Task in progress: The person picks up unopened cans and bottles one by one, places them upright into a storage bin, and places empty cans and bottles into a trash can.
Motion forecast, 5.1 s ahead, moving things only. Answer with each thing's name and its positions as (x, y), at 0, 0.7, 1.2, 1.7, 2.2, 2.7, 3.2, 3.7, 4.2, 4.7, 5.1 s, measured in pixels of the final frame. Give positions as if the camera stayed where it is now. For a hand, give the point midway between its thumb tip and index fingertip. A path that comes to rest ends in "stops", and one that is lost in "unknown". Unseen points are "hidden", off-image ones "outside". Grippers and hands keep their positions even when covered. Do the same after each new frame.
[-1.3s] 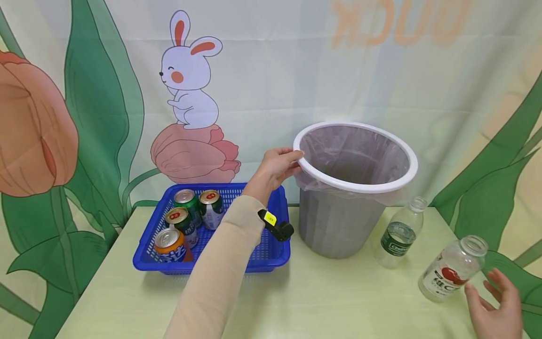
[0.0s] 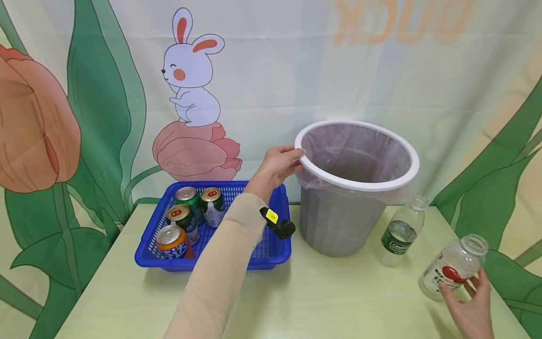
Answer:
clear bottle with red and white label: (451, 269) (452, 269) (452, 267) (452, 267) (452, 266) (454, 264) (456, 259) (456, 252) (457, 240) (455, 234) (456, 226)
right hand: (434, 260) (424, 255) (424, 256) (424, 258) (424, 257) (425, 257) (427, 254) (422, 247) (418, 238) (416, 234) (417, 229)

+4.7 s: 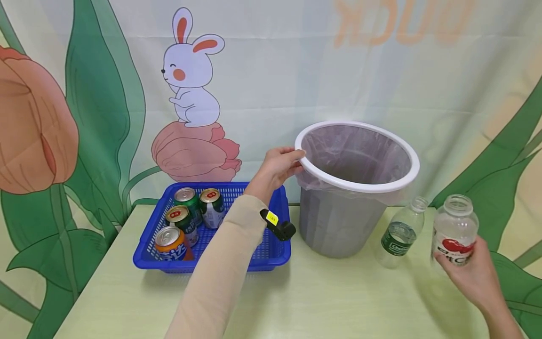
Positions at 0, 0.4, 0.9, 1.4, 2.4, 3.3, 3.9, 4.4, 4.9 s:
clear bottle with red and white label: (455, 234) (456, 227) (454, 215) (449, 206) (443, 177) (438, 150) (422, 135) (408, 125) (400, 118)
right hand: (415, 235) (417, 230) (417, 220) (414, 211) (412, 191) (411, 169) (399, 157) (391, 148) (386, 140)

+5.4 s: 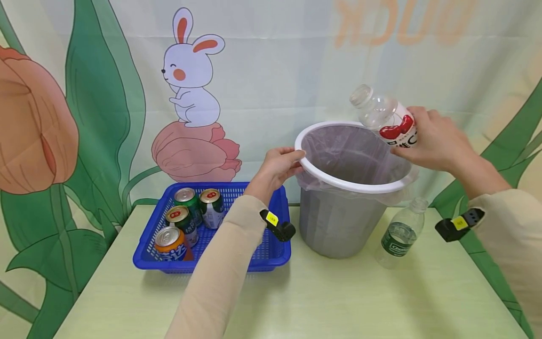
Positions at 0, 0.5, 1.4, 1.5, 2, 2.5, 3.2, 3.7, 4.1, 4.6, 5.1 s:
clear bottle with red and white label: (385, 119) (372, 118) (352, 127) (351, 127) (348, 128) (345, 132) (334, 157) (359, 177) stops
right hand: (377, 136) (367, 136) (350, 142) (349, 143) (346, 144) (343, 148) (337, 149) (338, 149) (342, 150) (348, 156) (365, 159)

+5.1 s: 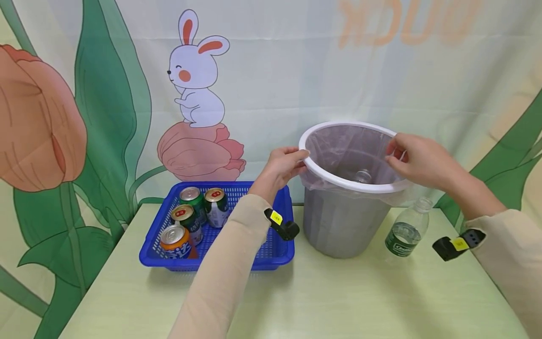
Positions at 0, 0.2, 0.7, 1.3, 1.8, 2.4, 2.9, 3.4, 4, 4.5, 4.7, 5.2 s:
right hand: (369, 160) (375, 163) (389, 171) (402, 182) (404, 200) (403, 217) (407, 217) (409, 214) (402, 217) (397, 222) (395, 222) (390, 224)

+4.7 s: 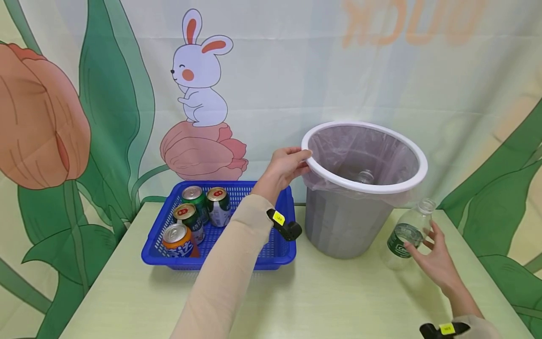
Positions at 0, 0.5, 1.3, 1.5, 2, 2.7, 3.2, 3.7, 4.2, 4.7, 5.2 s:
clear bottle with green label: (407, 236) (407, 236) (407, 237) (407, 237) (408, 235) (408, 235) (414, 235) (420, 234) (427, 230) (432, 224) (442, 213)
right hand: (397, 223) (392, 225) (388, 225) (386, 227) (384, 229) (386, 228) (392, 228) (397, 227) (403, 221) (408, 217) (415, 208)

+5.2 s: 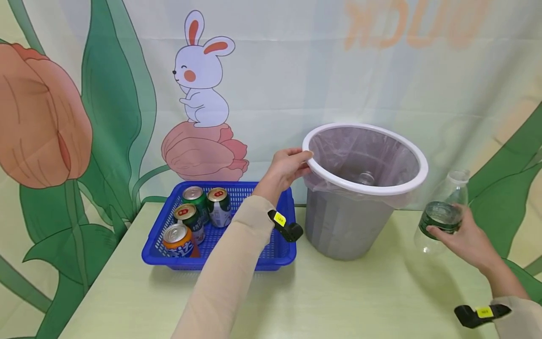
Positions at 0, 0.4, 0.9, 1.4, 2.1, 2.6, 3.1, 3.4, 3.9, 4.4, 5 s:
clear bottle with green label: (442, 216) (448, 205) (455, 195) (459, 186) (464, 175) (463, 165) (464, 152) (461, 143) (457, 125) (450, 117) (419, 113)
right hand: (416, 210) (422, 200) (426, 192) (430, 185) (433, 175) (431, 166) (432, 154) (430, 146) (424, 132) (414, 132) (393, 122)

